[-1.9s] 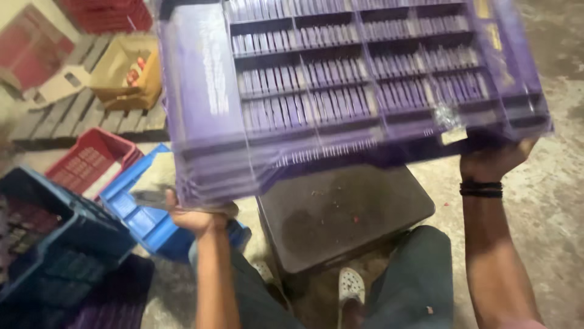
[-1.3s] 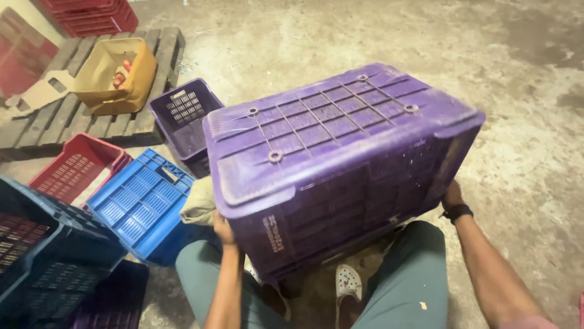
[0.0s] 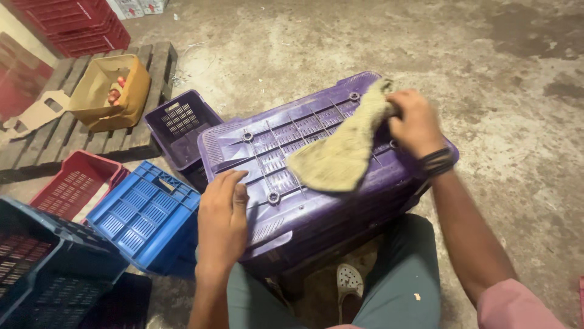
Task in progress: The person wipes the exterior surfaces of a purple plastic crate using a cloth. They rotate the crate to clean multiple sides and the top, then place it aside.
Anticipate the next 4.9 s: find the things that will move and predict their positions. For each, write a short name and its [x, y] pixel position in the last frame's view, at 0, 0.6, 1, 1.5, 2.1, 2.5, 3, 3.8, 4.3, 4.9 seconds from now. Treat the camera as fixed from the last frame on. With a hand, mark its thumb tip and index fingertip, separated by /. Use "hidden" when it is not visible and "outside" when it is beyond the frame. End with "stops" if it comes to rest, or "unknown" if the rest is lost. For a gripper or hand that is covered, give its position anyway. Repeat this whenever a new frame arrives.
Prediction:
large purple plastic crate: [324, 174] [322, 166] [313, 164] [314, 167] [307, 174] [326, 167] [322, 168] [328, 167] [329, 167] [314, 166]
beige cloth: [345, 148] [325, 146] [367, 96] [332, 102] [346, 97] [243, 130] [315, 108] [248, 206] [223, 146] [368, 99]
left hand: [246, 185]/[246, 175] [285, 193]/[268, 170] [294, 197]/[270, 173] [293, 197]/[268, 173] [256, 186]/[221, 166] [259, 183]/[224, 166] [253, 183]/[224, 167] [174, 198]/[187, 179] [229, 183]/[195, 166] [261, 201]/[236, 184]
right hand: [386, 122]/[380, 97] [335, 141]/[335, 126] [376, 86]/[393, 65] [329, 102]/[333, 81] [349, 97]/[345, 78] [251, 136]/[233, 122] [310, 104]/[301, 86] [265, 229]/[238, 228] [240, 146]/[217, 146] [377, 105]/[366, 89]

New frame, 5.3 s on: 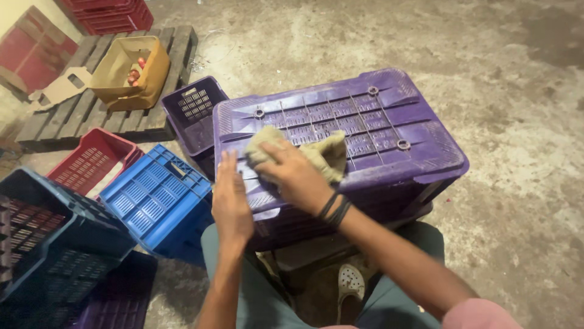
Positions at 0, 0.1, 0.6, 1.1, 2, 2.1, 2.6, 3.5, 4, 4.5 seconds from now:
large purple plastic crate: [336, 155] [335, 157] [325, 157] [327, 163] [327, 156] [328, 157] [333, 159] [327, 156] [316, 159] [329, 153]
beige cloth: [297, 155] [286, 160] [357, 143] [330, 157] [214, 111] [213, 115] [281, 163] [270, 188] [405, 130] [223, 189]
left hand: [242, 174]/[234, 152] [234, 169]/[230, 147] [250, 168]/[241, 150] [193, 188]/[203, 152] [193, 190]/[196, 153] [191, 188]/[193, 153] [187, 183]/[209, 158] [199, 183]/[214, 153] [212, 178]/[217, 154] [173, 195]/[195, 157]
right hand: [279, 175]/[260, 162] [273, 191]/[253, 171] [369, 169]/[357, 150] [318, 178]/[324, 160] [217, 120]/[206, 112] [217, 131]/[205, 125] [287, 188]/[272, 176] [258, 214]/[246, 200] [392, 149]/[399, 131] [216, 215]/[206, 203]

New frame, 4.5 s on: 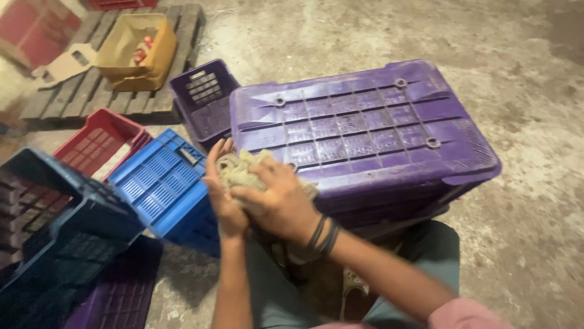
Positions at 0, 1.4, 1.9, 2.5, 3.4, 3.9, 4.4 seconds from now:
beige cloth: [251, 175] [277, 284] [244, 191] [214, 116] [416, 126] [317, 171] [425, 135]
left hand: [203, 179]/[222, 139] [186, 187]/[209, 142] [177, 193]/[207, 143] [189, 186]/[198, 147] [249, 165]/[246, 142] [246, 169]/[251, 145] [269, 160]/[254, 141]
right hand: [243, 202]/[234, 188] [302, 291]/[290, 276] [261, 225]/[236, 208] [232, 126]/[217, 123] [416, 152]/[409, 126] [333, 194]/[317, 175] [425, 144]/[424, 121]

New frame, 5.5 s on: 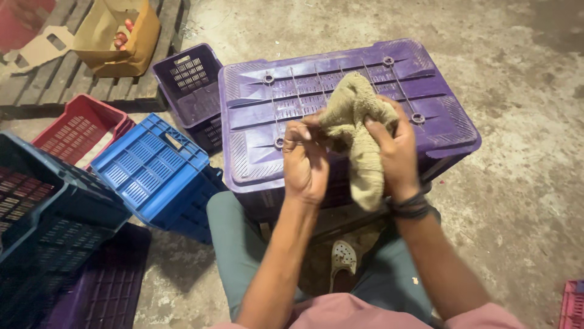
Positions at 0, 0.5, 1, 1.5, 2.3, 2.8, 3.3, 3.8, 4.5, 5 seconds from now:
large purple plastic crate: [345, 128] [345, 128] [345, 128] [345, 128] [329, 116] [356, 126] [352, 129] [350, 127] [342, 118] [352, 124]
beige cloth: [358, 128] [512, 61] [456, 82] [373, 129] [344, 56] [362, 79] [383, 54] [210, 96] [252, 142] [338, 120]
left hand: [306, 130]/[308, 141] [233, 171]/[229, 178] [16, 278]/[21, 282] [69, 237]/[18, 239] [265, 141]/[254, 119] [277, 151]/[281, 133] [268, 149]/[272, 137] [241, 131]/[214, 111] [194, 142]/[193, 115] [266, 142]/[263, 120]
right hand: [373, 122]/[376, 99] [525, 70]/[549, 52] [464, 85]/[473, 63] [377, 148]/[379, 125] [329, 51]/[324, 37] [364, 101]/[364, 77] [391, 51]/[387, 30] [223, 106]/[203, 98] [256, 174]/[230, 165] [330, 143]/[333, 112]

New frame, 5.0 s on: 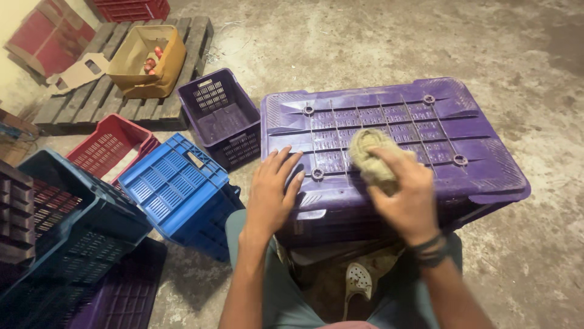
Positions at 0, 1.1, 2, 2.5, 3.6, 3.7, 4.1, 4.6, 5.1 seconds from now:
large purple plastic crate: [388, 160] [394, 158] [395, 158] [394, 155] [376, 115] [365, 113] [370, 150] [375, 154] [367, 162]
beige cloth: [376, 157] [328, 201] [379, 75] [353, 187] [489, 155] [465, 179] [485, 221] [483, 150] [465, 115]
left hand: [300, 174]/[297, 153] [290, 168]/[292, 157] [314, 174]/[304, 157] [271, 162]/[256, 150] [246, 141]/[254, 132] [231, 151]/[239, 155] [235, 213]/[241, 200] [367, 160]/[354, 127] [377, 170]/[356, 140]
right hand: [366, 178]/[371, 150] [328, 221]/[313, 206] [376, 79]/[376, 61] [344, 217]/[326, 207] [495, 134]/[513, 120] [469, 162]/[487, 144] [490, 201]/[500, 186] [493, 176]/[488, 136] [481, 119]/[453, 96]

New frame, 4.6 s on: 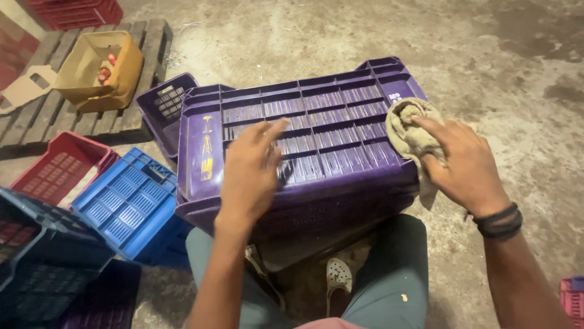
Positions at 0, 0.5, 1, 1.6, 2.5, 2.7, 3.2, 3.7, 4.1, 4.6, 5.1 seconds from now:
large purple plastic crate: [301, 151] [302, 159] [294, 155] [293, 155] [290, 154] [287, 155] [295, 159] [298, 154] [301, 157] [304, 155] [298, 155]
beige cloth: [413, 135] [400, 102] [420, 129] [412, 129] [392, 142] [385, 119] [374, 88] [344, 129] [325, 75] [353, 137] [336, 156]
left hand: [291, 158]/[281, 125] [313, 166]/[292, 137] [304, 157]/[289, 137] [304, 154]/[290, 137] [295, 153]/[285, 137] [298, 154]/[285, 137] [300, 155]/[284, 137] [307, 155]/[281, 118] [308, 158]/[278, 123] [300, 152]/[273, 125] [292, 189]/[275, 152]
right hand: [426, 160]/[416, 121] [414, 104]/[387, 84] [432, 132]/[404, 112] [425, 141]/[400, 119] [392, 171]/[353, 160] [366, 137]/[349, 121] [330, 96]/[326, 84] [329, 137]/[313, 120] [298, 64]/[299, 50] [354, 171]/[315, 142] [318, 187]/[286, 132]

